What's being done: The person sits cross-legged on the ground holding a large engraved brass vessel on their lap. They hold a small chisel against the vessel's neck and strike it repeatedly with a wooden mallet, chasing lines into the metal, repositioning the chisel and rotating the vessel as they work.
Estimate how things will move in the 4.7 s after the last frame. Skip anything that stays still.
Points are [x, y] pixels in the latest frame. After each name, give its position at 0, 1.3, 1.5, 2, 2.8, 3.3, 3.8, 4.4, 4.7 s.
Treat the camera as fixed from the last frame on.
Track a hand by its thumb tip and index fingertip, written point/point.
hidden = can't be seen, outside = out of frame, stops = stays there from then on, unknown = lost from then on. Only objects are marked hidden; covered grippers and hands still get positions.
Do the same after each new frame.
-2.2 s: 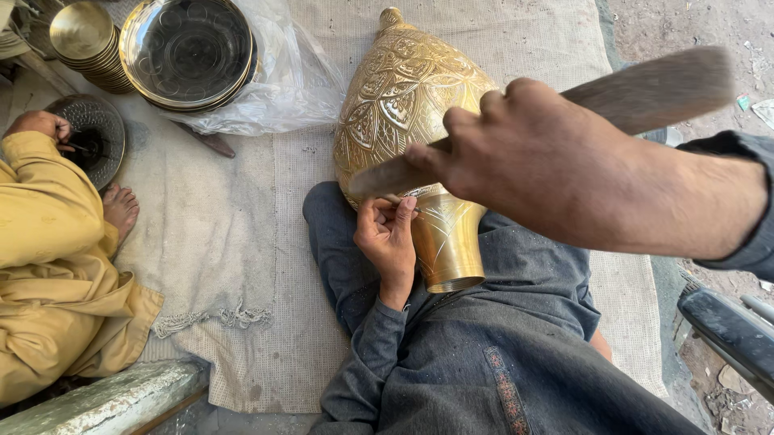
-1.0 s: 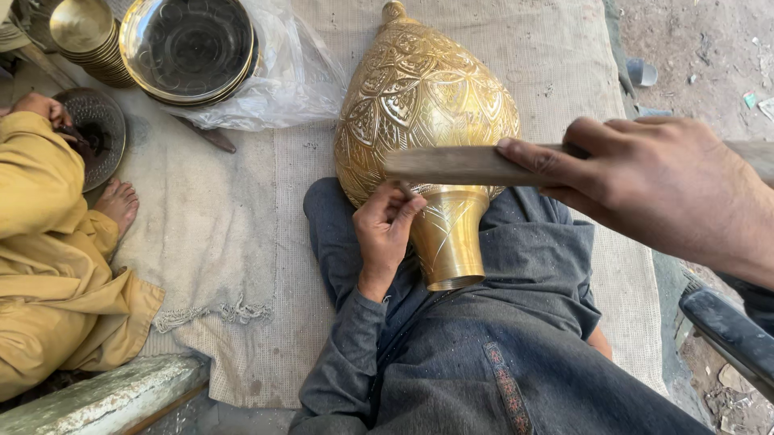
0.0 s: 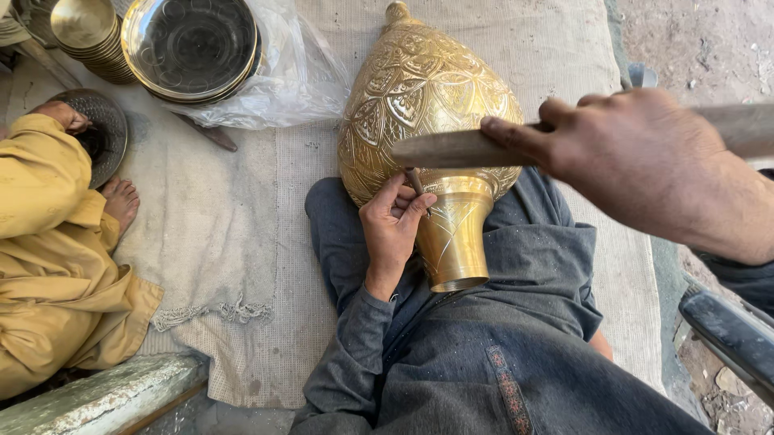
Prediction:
wooden mallet stick: [587, 138] [466, 126] [480, 118] [477, 135] [560, 100] [548, 105] [532, 116] [594, 154] [587, 120]
small metal chisel: [418, 188] [396, 208] [399, 207] [400, 208] [404, 204] [409, 198] [426, 190] [435, 191] [410, 198]
left hand: [433, 195]/[416, 165] [412, 206]/[390, 197] [414, 206]/[395, 194] [416, 206]/[397, 196] [418, 205]/[398, 189] [426, 200]/[405, 180] [438, 200]/[427, 172] [446, 204]/[437, 167] [426, 201]/[399, 175]
right hand: [534, 151]/[481, 114] [455, 144]/[434, 142] [452, 144]/[395, 134] [465, 150]/[427, 147] [504, 122]/[426, 113] [497, 147]/[433, 100] [536, 157]/[501, 85] [596, 184]/[561, 129] [573, 139]/[528, 97]

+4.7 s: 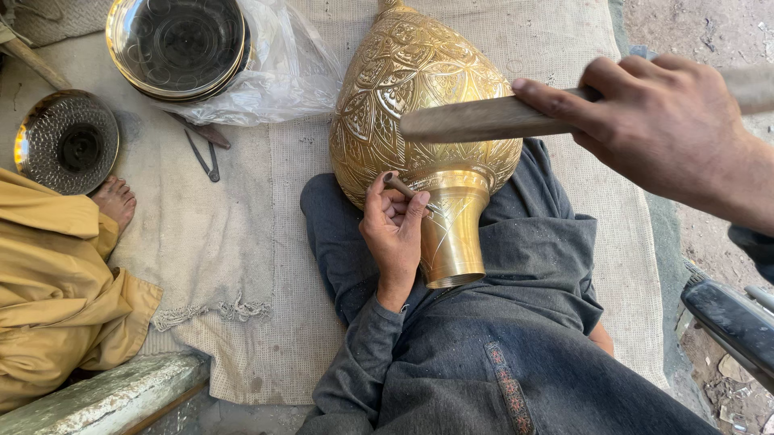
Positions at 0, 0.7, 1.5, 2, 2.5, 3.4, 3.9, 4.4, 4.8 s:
wooden mallet stick: [587, 109] [522, 119] [579, 130] [523, 101] [508, 116] [521, 117] [580, 117] [580, 150] [586, 170]
small metal chisel: [408, 192] [419, 185] [430, 184] [406, 202] [409, 203] [419, 203] [421, 195] [438, 188] [447, 191]
left hand: [423, 195]/[396, 169] [435, 192]/[409, 159] [444, 196]/[426, 163] [425, 202]/[400, 184] [427, 203]/[403, 184] [434, 206]/[411, 181] [436, 197]/[411, 172] [451, 200]/[440, 165] [454, 206]/[450, 166]
right hand: [572, 128]/[526, 86] [527, 160]/[476, 113] [546, 164]/[513, 121] [477, 136]/[416, 109] [494, 132]/[424, 127] [513, 161]/[463, 104] [548, 155]/[504, 99] [575, 174]/[539, 120] [583, 204]/[565, 143]

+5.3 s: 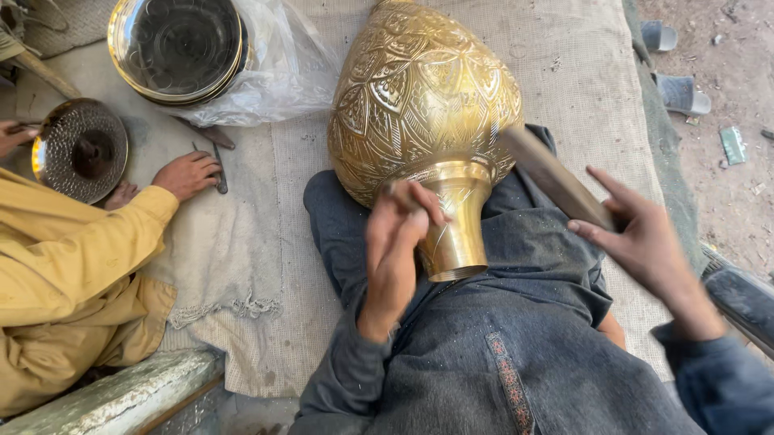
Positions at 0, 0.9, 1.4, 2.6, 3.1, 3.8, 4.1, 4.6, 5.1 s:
wooden mallet stick: [578, 203] [552, 221] [552, 220] [550, 223] [552, 225] [569, 140] [563, 124] [575, 130] [580, 158]
small metal chisel: [409, 202] hidden hidden [396, 182] [407, 177] [437, 182] [443, 181] [452, 181] [453, 182]
left hand: [424, 215]/[424, 203] outside outside [414, 187]/[394, 162] [426, 185]/[410, 162] [451, 192]/[436, 156] [456, 194]/[441, 154] [462, 196]/[452, 156] [462, 199]/[454, 158]
right hand: [572, 233]/[592, 169] [530, 231]/[544, 213] [530, 227]/[542, 216] [529, 227]/[538, 213] [531, 227]/[541, 214] [543, 171]/[559, 101] [541, 157]/[534, 90] [555, 180]/[547, 114] [557, 191]/[547, 131]

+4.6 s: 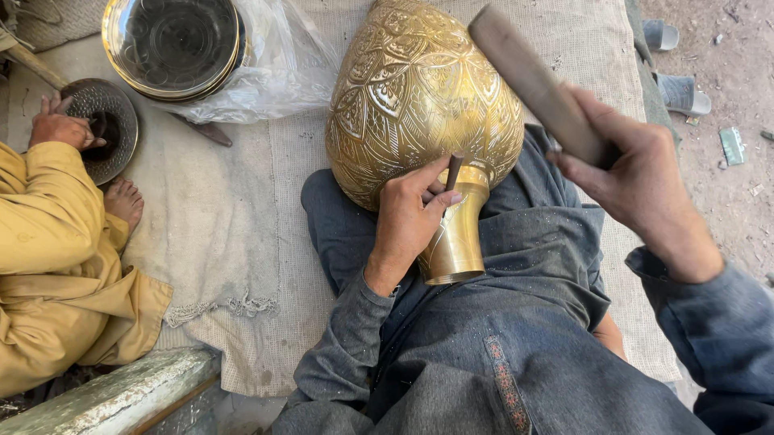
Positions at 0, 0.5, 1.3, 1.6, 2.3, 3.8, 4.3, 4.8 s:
wooden mallet stick: [576, 130] [580, 158] [561, 95] [560, 96] [536, 92] [606, 191] [575, 204] [579, 182]
small metal chisel: [451, 180] [452, 182] [424, 192] [422, 187] [426, 186] [464, 185] [419, 195] [415, 207]
left hand: [461, 196]/[451, 155] [461, 198]/[454, 157] [440, 200]/[417, 171] [439, 195]/[413, 163] [442, 195]/[419, 163] [466, 205]/[463, 161] [435, 208]/[423, 179] [434, 206]/[411, 187]
right hand: [555, 181]/[548, 115] [556, 192]/[547, 131] [518, 129]/[487, 73] [535, 137]/[502, 68] [532, 130]/[520, 94] [589, 211]/[592, 157] [536, 243]/[539, 222] [555, 208]/[574, 138]

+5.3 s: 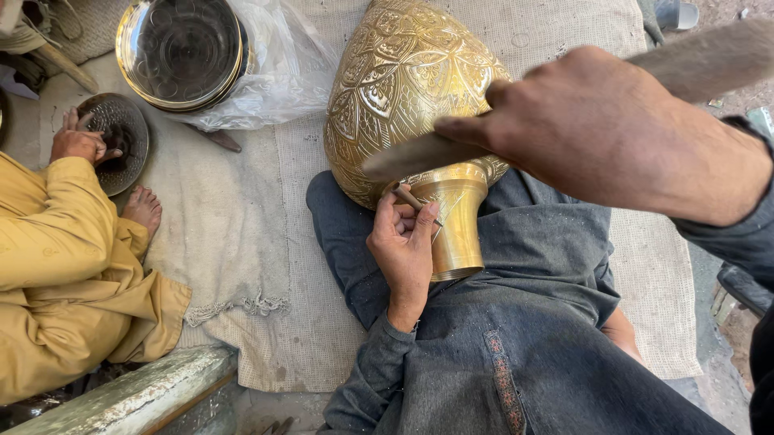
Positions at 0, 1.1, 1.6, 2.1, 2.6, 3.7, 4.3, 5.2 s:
wooden mallet stick: [568, 111] [549, 126] [556, 122] [576, 122] [563, 127] [526, 129] [571, 150] [593, 150]
small metal chisel: [416, 204] [421, 206] [425, 204] [430, 207] [430, 206] [435, 209] [440, 211] [445, 210]
left hand: [433, 203]/[411, 186] [437, 205]/[416, 187] [442, 206]/[417, 189] [447, 207]/[423, 188] [447, 210]/[424, 190] [454, 213]/[428, 188] [458, 214]/[430, 186] [461, 217]/[438, 187]
right hand: [511, 135]/[441, 119] [487, 170]/[437, 137] [505, 171]/[459, 135] [517, 174]/[471, 132] [504, 178]/[453, 135] [494, 169]/[456, 108] [534, 193]/[482, 146] [568, 197]/[518, 146]

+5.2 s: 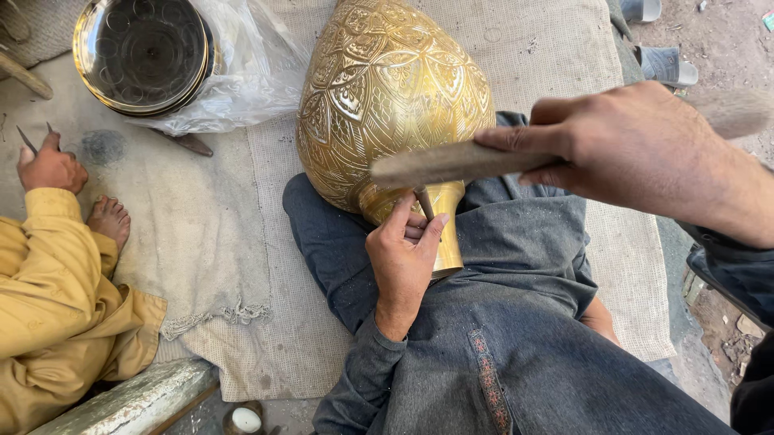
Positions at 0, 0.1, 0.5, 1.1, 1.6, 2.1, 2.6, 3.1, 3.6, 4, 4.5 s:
wooden mallet stick: [568, 145] [525, 132] [569, 153] [541, 145] [552, 152] [557, 163] [568, 177] [593, 201] [536, 199] [542, 188] [564, 198]
small metal chisel: [427, 208] [424, 206] [433, 211] [436, 210] [442, 210] [447, 212] [455, 216] [426, 212] [338, 242] [332, 250] [322, 316]
left hand: [443, 215]/[420, 185] [443, 215]/[418, 186] [450, 216]/[429, 189] [454, 220]/[433, 193] [460, 223]/[443, 195] [463, 226]/[446, 195] [467, 233]/[452, 197] [446, 217]/[435, 189] [348, 221]/[336, 216] [338, 230]/[327, 221] [313, 297]/[302, 295]
right hand: [546, 191]/[497, 143] [507, 171]/[475, 101] [540, 200]/[495, 153] [522, 186]/[500, 112] [535, 189]/[515, 124] [537, 199]/[518, 146] [545, 210]/[529, 155] [569, 232]/[559, 165] [512, 189]/[521, 187] [511, 183]/[528, 180] [534, 181]/[540, 187]

